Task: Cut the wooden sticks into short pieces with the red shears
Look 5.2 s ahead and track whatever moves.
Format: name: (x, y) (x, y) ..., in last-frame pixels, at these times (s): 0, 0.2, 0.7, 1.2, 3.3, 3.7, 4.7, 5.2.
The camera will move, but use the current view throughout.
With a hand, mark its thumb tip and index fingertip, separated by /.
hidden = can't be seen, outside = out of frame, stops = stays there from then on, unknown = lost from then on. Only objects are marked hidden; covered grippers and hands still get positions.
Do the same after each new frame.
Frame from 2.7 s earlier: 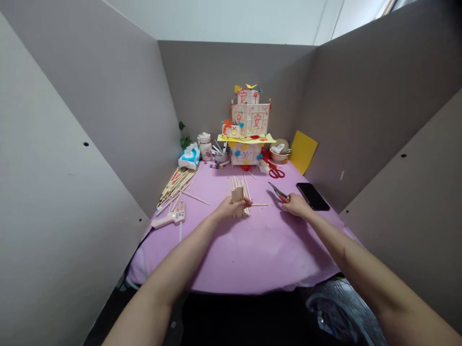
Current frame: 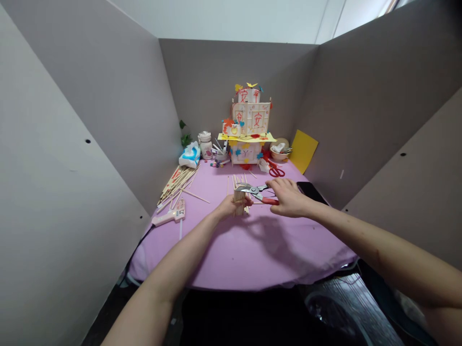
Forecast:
red-handled shears: (261, 193) (261, 193) (265, 188) (274, 189) (277, 192) stops
bundle of wooden sticks: (239, 200) (240, 200) (239, 200) (237, 200) (242, 203) (242, 203) (248, 228) (247, 216)
left hand: (250, 201)/(252, 201) (250, 201)/(252, 201) (250, 201)/(251, 202) (246, 201)/(250, 200) (251, 210)/(254, 213) unknown
right hand: (273, 205)/(266, 189) (274, 205)/(267, 190) (276, 201)/(271, 191) (274, 197)/(281, 191) (233, 197)/(227, 203) (234, 194)/(229, 200) (237, 201)/(233, 210) (241, 197)/(233, 202)

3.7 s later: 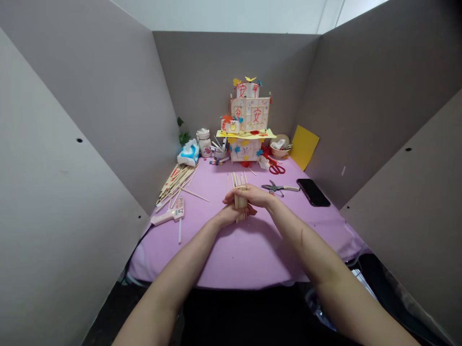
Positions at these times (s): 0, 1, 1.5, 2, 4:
bundle of wooden sticks: (241, 202) (248, 227) (246, 215) (241, 201) (241, 201)
right hand: (232, 193)/(228, 199) (236, 200)/(232, 209) (240, 196)/(232, 201) (233, 195)/(228, 202) (231, 199)/(225, 205)

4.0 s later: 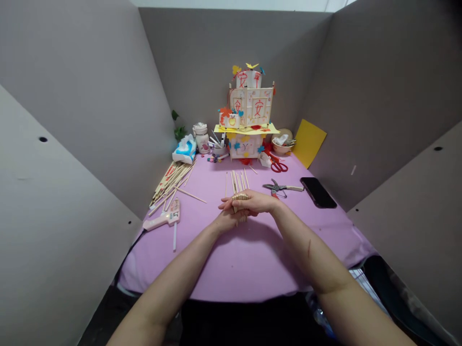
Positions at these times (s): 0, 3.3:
bundle of wooden sticks: (241, 206) (197, 196)
left hand: (252, 208)/(256, 212) (201, 187)/(203, 189)
right hand: (230, 205)/(223, 211) (279, 262)/(282, 255)

